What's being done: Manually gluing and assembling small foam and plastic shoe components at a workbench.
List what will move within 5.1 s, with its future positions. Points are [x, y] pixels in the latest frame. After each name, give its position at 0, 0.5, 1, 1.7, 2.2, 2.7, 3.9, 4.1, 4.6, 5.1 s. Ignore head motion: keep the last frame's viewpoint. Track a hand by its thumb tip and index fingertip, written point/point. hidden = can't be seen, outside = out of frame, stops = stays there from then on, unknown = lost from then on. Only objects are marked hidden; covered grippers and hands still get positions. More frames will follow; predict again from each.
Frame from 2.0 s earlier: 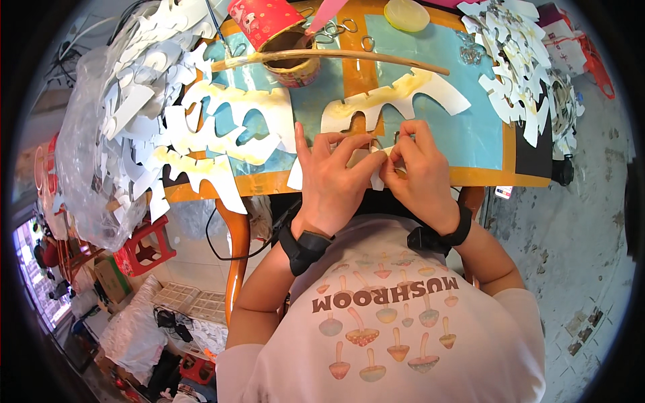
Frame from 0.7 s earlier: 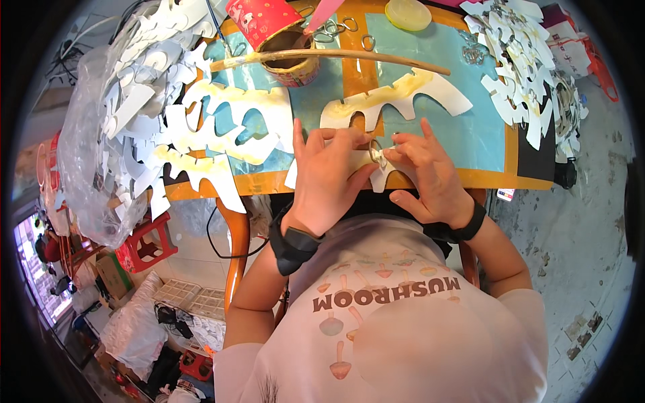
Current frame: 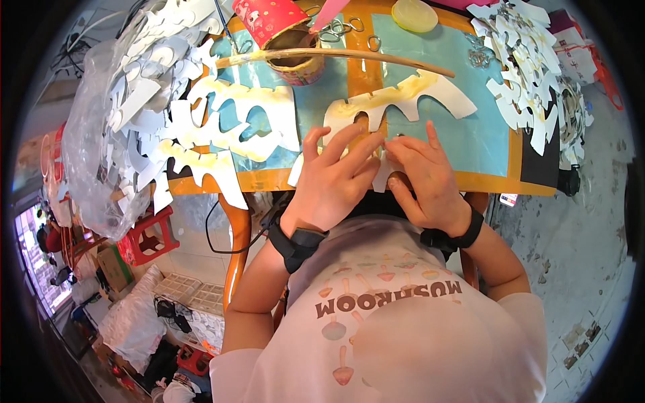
left hand: [363, 175]/[375, 161] [374, 160]/[366, 156] [372, 152]/[367, 149] [367, 153]/[363, 137] [360, 160]/[355, 159] [356, 171]/[370, 148] [355, 172]/[366, 152] [359, 178]/[368, 150] [363, 182]/[371, 157] [369, 182]/[378, 159]
right hand: [395, 180]/[389, 146] [392, 186]/[383, 166] [395, 185]/[386, 164] [394, 185]/[383, 159] [392, 186]/[379, 155] [391, 188]/[376, 161] [388, 184]/[384, 155] [405, 175]/[411, 140] [407, 176]/[391, 158] [409, 173]/[396, 150]

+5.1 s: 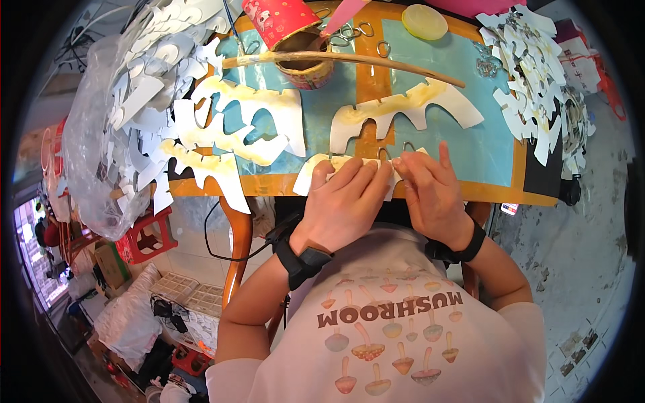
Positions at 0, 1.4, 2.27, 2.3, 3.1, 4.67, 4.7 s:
left hand: [374, 190]/[384, 166] [374, 180]/[380, 164] [368, 187]/[380, 170] [369, 187]/[381, 170] [366, 185]/[376, 174] [352, 193]/[374, 173] [353, 192]/[373, 172]
right hand: [414, 182]/[403, 159] [402, 176]/[396, 168] [403, 190]/[404, 168] [403, 189]/[403, 168] [405, 182]/[399, 173] [413, 198]/[395, 175] [413, 197]/[395, 174]

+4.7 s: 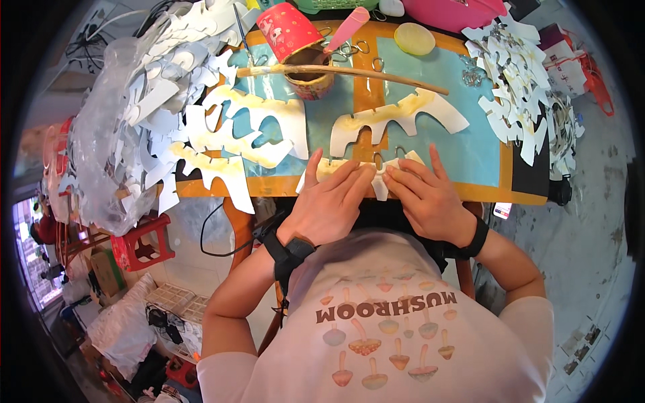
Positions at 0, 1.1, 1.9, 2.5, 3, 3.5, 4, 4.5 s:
white arched foam piece with glue: [373, 175] [377, 169] [367, 171] [367, 173] [367, 173] [372, 172] [372, 166] [354, 178]
small metal ring: [400, 152] [400, 152] [400, 152] [399, 155] [399, 156] [401, 153] [412, 172] [400, 204]
small metal ring: [378, 159] [378, 159] [378, 159] [378, 159] [378, 159] [378, 159] [388, 153] [380, 187]
left hand: [351, 195]/[369, 176] [365, 176]/[368, 169] [381, 183]/[394, 162] [389, 182]/[394, 165] [389, 183]/[396, 164] [386, 182]/[396, 164] [366, 208]/[363, 193] [385, 214]/[370, 186]
right hand: [406, 199]/[389, 177] [426, 168]/[418, 148] [425, 175]/[418, 147] [411, 174]/[407, 149] [410, 173]/[403, 149] [417, 164]/[406, 142] [413, 165]/[412, 164] [408, 202]/[403, 198]

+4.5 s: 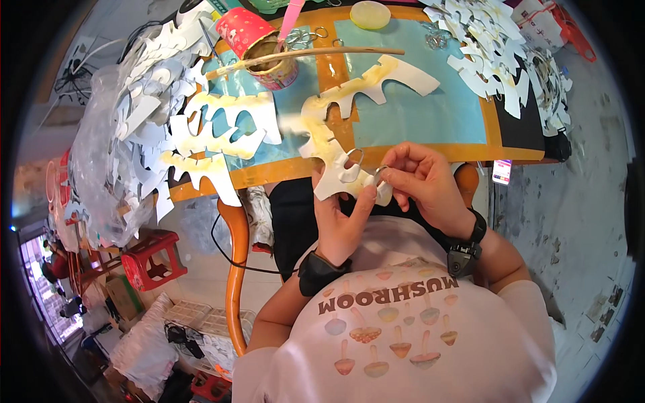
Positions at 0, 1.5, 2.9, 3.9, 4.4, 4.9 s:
white arched foam piece with glue: [331, 156] [359, 130] [378, 145] [374, 147] [358, 143] [352, 140]
small metal ring: [380, 174] [396, 127] [397, 131] stops
small metal ring: [354, 158] [373, 121] hidden hidden [371, 132] [371, 132]
left hand: [369, 188]/[350, 163] [380, 159]/[388, 146] [389, 146]/[392, 139] [384, 155]/[390, 144] [378, 168]/[386, 164] [368, 173]/[387, 161]
right hand: [387, 169]/[382, 168] [395, 117]/[395, 111] [407, 147]/[406, 140] [412, 149]/[409, 139] [423, 166]/[408, 149] [424, 169]/[414, 147]

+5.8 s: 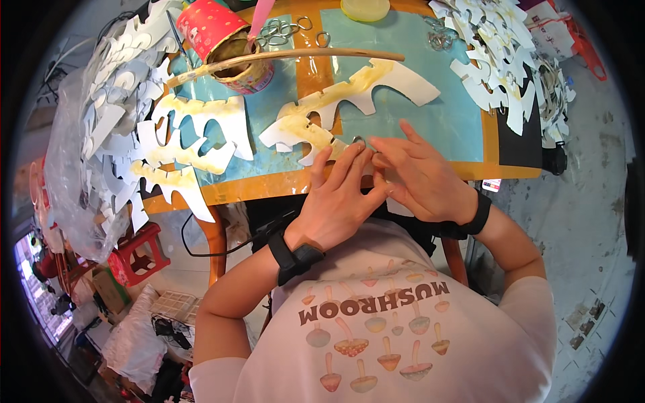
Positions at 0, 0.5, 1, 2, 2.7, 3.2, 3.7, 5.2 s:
white arched foam piece with glue: [335, 150] [336, 151] [343, 181] [326, 203] [329, 204] [315, 205] [342, 185] [341, 169]
small metal ring: [383, 149] [382, 153] [386, 182] [390, 203] hidden hidden [394, 162] [371, 143]
small metal ring: [358, 141] [358, 141] [355, 170] [359, 198] [358, 193] [344, 193] [362, 170] [348, 154]
left hand: [362, 191]/[379, 183] [352, 187]/[380, 174] [371, 210]/[371, 205] [359, 220]/[362, 220] [355, 215]/[353, 227] [343, 214]/[352, 214] [326, 201]/[317, 189] [322, 178]/[313, 169]
right hand: [387, 185]/[370, 141] [389, 150]/[393, 146] [394, 175]/[393, 182] [423, 170]/[390, 178] [372, 210]/[377, 212] [366, 200]/[354, 203] [380, 178]/[371, 177] [388, 51]/[388, 42]

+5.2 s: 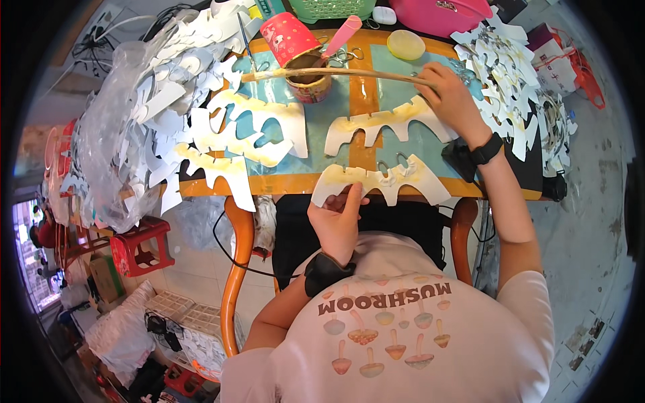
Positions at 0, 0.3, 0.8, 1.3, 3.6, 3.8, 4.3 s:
white arched foam piece with glue: [375, 179] [376, 180] [372, 179] [376, 180] [363, 179] [360, 178] [357, 182]
long wooden glue stick: [340, 72] [339, 72] [339, 72] [317, 77] [296, 57] stops
small metal ring: hidden [442, 84] [427, 152] hidden [367, 171] [364, 169] [360, 171]
left hand: [359, 185]/[351, 177] [356, 184]/[348, 176] [354, 182]/[351, 177] [359, 183]/[357, 179] [348, 181]/[344, 169] [347, 183]/[338, 167] [345, 199]/[324, 180]
right hand: [419, 86]/[419, 78] [446, 93]/[447, 90] [438, 152]/[432, 147] [393, 119]/[395, 114] [377, 171]/[375, 166] [371, 172]/[370, 165] [368, 172]/[371, 168]

